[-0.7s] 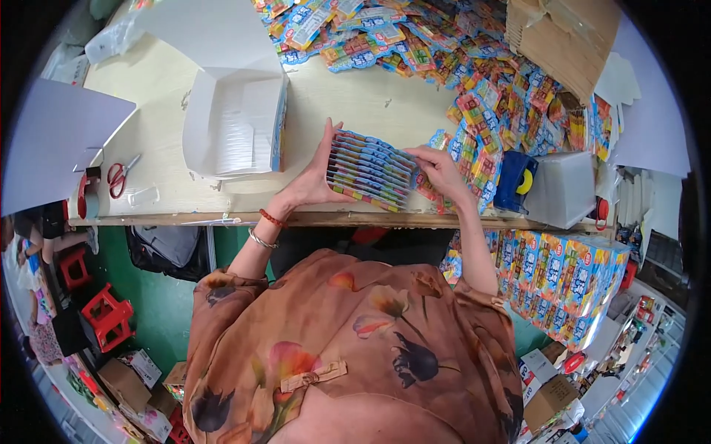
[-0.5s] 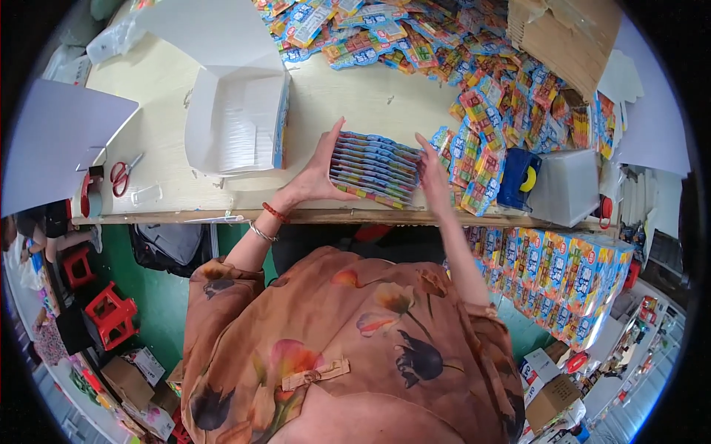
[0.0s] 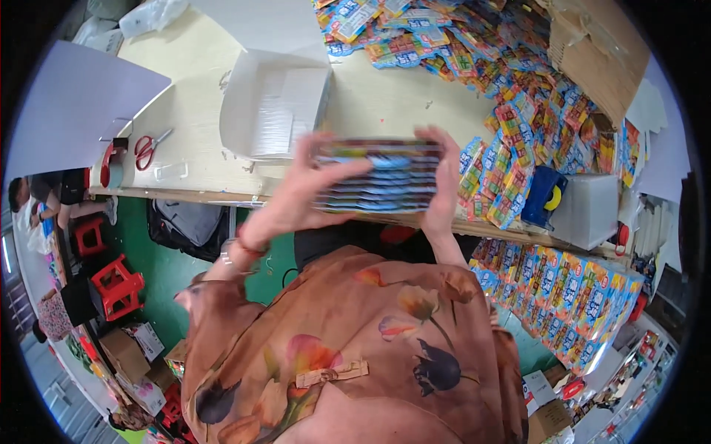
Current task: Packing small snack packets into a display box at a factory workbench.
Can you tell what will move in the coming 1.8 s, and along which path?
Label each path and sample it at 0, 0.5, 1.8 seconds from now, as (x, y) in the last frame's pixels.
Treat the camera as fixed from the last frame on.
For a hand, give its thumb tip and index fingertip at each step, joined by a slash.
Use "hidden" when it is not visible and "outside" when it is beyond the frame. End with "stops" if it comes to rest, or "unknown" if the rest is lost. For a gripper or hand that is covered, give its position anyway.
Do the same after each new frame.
stack of blue snack packets in a clear tray: (375, 175) (271, 111) (310, 131)
left hand: (349, 215)/(364, 165) (250, 146)/(260, 95) (292, 148)/(297, 104)
right hand: (449, 161)/(432, 128) (322, 126)/(335, 84) (344, 153)/(347, 153)

